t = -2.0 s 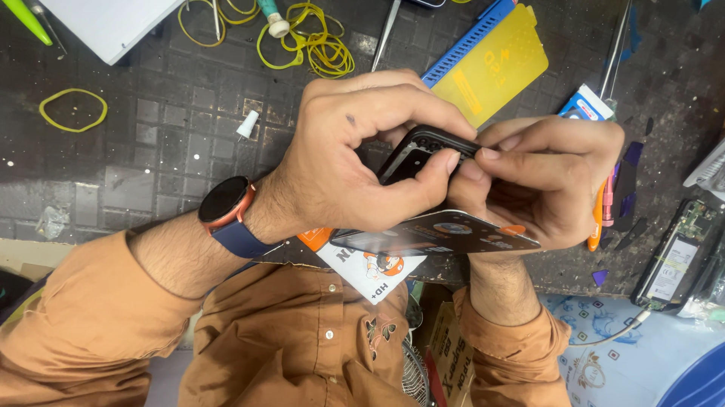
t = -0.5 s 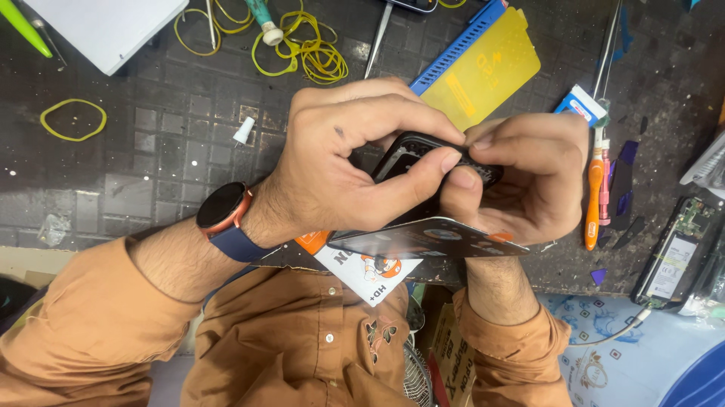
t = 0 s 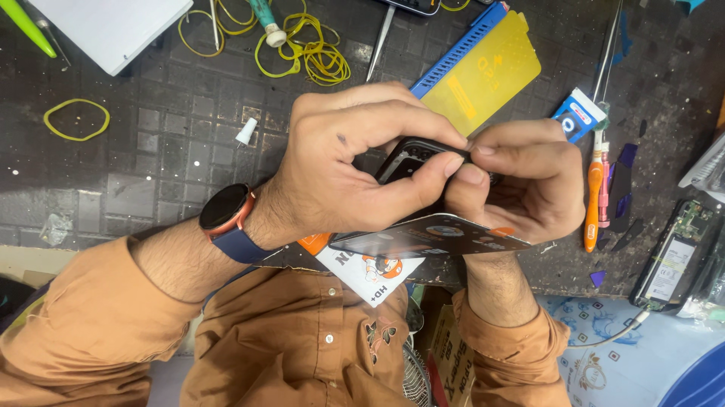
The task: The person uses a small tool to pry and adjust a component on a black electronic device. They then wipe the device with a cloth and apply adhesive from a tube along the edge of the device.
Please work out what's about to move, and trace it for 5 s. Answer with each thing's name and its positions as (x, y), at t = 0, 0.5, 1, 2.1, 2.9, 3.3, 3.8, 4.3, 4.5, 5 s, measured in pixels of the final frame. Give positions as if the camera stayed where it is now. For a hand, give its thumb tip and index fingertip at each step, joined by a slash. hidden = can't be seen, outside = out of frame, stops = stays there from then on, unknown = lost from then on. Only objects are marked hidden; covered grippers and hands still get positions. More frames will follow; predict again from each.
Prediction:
left hand: (451, 160)/(452, 139) (446, 152)/(452, 132) (445, 147)/(450, 127) (440, 155)/(445, 137) (435, 158)/(446, 138) (447, 155)/(447, 138) (445, 154)/(448, 134) (442, 157)/(445, 133) (446, 154)/(449, 131) (448, 154)/(446, 135)
right hand: (467, 158)/(495, 164) (471, 154)/(497, 160) (466, 144)/(484, 149) (465, 152)/(484, 158) stops

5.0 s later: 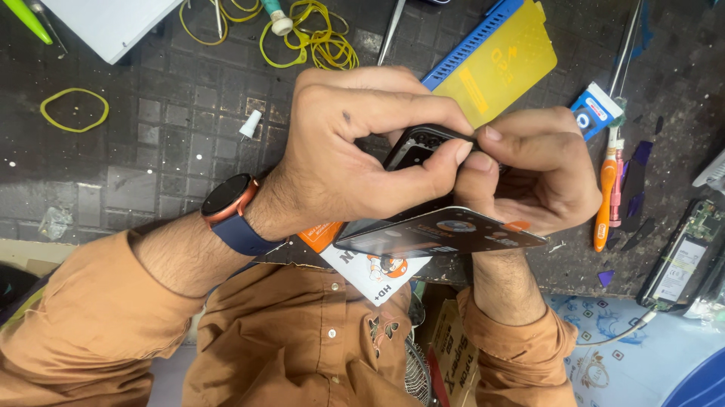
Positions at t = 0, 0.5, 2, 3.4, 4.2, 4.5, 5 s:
black phone with loose screen panel: (433, 216) (434, 215) (434, 214) (429, 206) (453, 170) (455, 169) (442, 180)
left hand: (459, 147)/(458, 127) (455, 149)/(457, 128) (453, 149)/(462, 123) (435, 106)/(441, 71) (445, 239)/(378, 142) (437, 234)/(394, 150) (416, 235)/(395, 148)
right hand: (477, 142)/(494, 156) (475, 142)/(490, 159) (483, 141)/(499, 147) (477, 123)/(483, 127) (445, 109)/(460, 113) (452, 109)/(465, 113) (595, 101)/(605, 81)

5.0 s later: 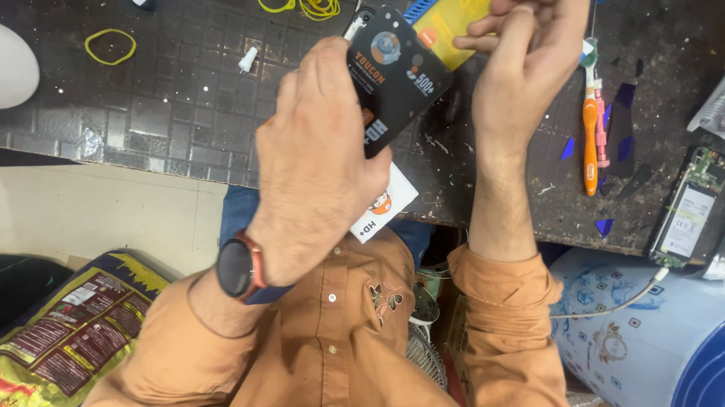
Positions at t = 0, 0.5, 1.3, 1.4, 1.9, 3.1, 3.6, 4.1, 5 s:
black phone with loose screen panel: (387, 81) (391, 104) (413, 146) (415, 144) (407, 148) (292, 89) (314, 92) (399, 145) (389, 136)
white and orange HD+ packet: (383, 206) (378, 205) (462, 144) (466, 142) (449, 162) stops
left hand: (376, 144)/(339, 48) (386, 155)/(371, 49) (354, 167)/(419, 94) (354, 168)/(423, 92) (355, 170)/(418, 100) (340, 166)/(383, 107) (338, 174)/(389, 134) (345, 169)/(404, 97) (350, 160)/(400, 97)
right hand: (519, 8)/outside (356, 215)/(402, 162) (437, 195)/(448, 141) (437, 195)/(453, 139) (527, 187)/(543, 170) outside outside outside (447, 139)/(442, 131)

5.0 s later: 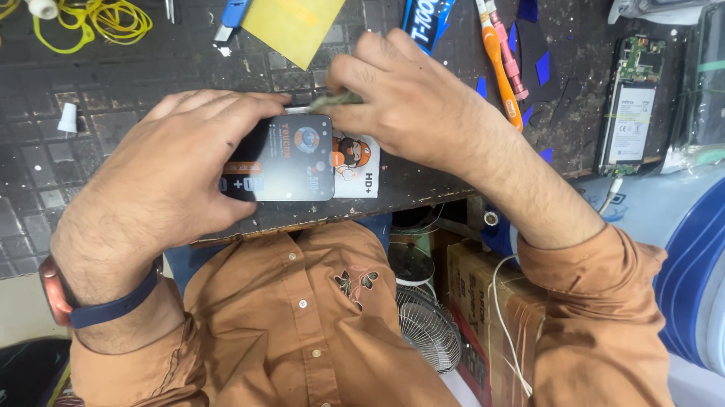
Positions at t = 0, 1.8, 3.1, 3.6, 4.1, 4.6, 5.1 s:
black phone with loose screen panel: (281, 156) (282, 155) (286, 166) (293, 168) (296, 162) (311, 129) (292, 163)
blue T-7000 adhesive tube: (426, 20) (426, 20) (426, 20) (426, 20) (426, 20) (421, 27) (536, 88)
green cleaning cloth: (332, 102) hidden (341, 103) (330, 103) outside outside outside
white and orange HD+ packet: (355, 162) (355, 162) (355, 162) (355, 162) (355, 162) (367, 106) (372, 114)
left hand: (248, 197)/(273, 107) (250, 196)/(275, 104) (256, 206)/(279, 114) (257, 211)/(280, 118) (270, 203)/(280, 109) (311, 184)/(281, 87) (330, 148)/(287, 105)

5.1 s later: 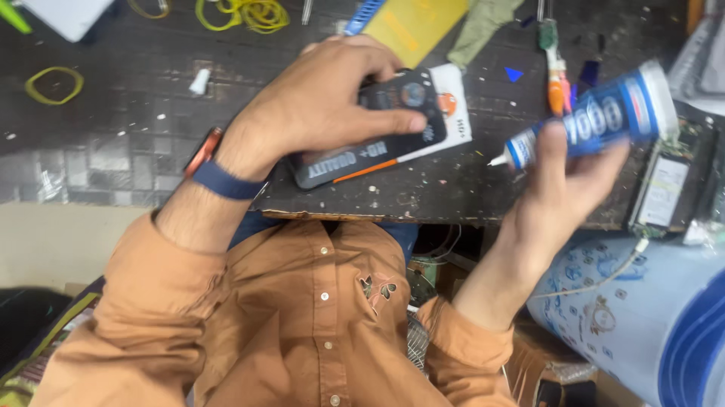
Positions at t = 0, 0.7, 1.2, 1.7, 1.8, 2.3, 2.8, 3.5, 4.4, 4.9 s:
black phone with loose screen panel: (368, 141) (359, 136) (355, 137) (360, 136) (360, 136) (356, 137) stops
blue T-7000 adhesive tube: (591, 121) (396, 234) (375, 223) (371, 219) (370, 219) (375, 218) (378, 216) (384, 213) (388, 211) (395, 209)
left hand: (408, 133)/(376, 92) (399, 90)/(389, 95) (408, 80)/(392, 95) (407, 86)/(390, 93) (407, 85)/(390, 94) (413, 87)/(396, 102) (409, 84)/(389, 99) (402, 85)/(393, 89) (409, 92)/(376, 104) (408, 91)/(376, 104)
right hand: (545, 128)/(577, 114) (414, 230)/(407, 197) (397, 219)/(395, 194) (395, 216)/(392, 192) (394, 214)/(392, 191) (401, 217)/(398, 190) (405, 216)/(402, 189) (411, 213)/(410, 186) (417, 212)/(415, 185) (424, 209)/(418, 183)

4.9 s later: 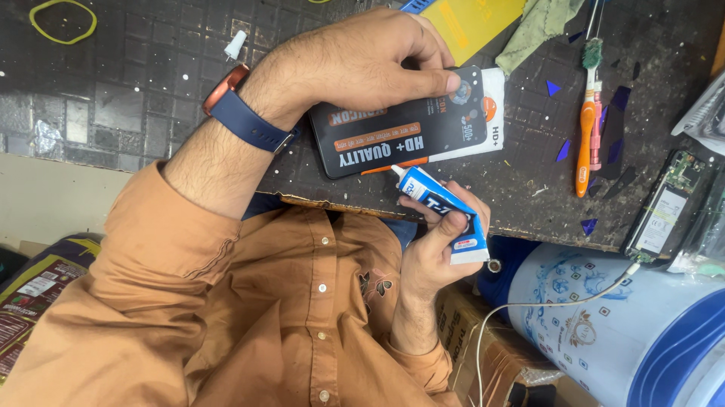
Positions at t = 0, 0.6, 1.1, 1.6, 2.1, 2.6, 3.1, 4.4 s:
blue T-7000 adhesive tube: (443, 208) (449, 208) (455, 206) (459, 205) (463, 204) (500, 204) (494, 194) (501, 191)
left hand: (468, 87)/(426, 96) (466, 88)/(428, 95) (467, 85)/(434, 90) (465, 84)/(436, 89) (466, 84)/(436, 91) (467, 86)/(438, 91) (455, 72)/(447, 73) (451, 68)/(454, 64)
right hand: (460, 212)/(451, 185) (466, 213)/(461, 186) (471, 212)/(465, 185) (476, 212)/(470, 184) (479, 213)/(475, 184) (512, 215)/(517, 187) (511, 192)/(515, 173) (518, 191)/(520, 170)

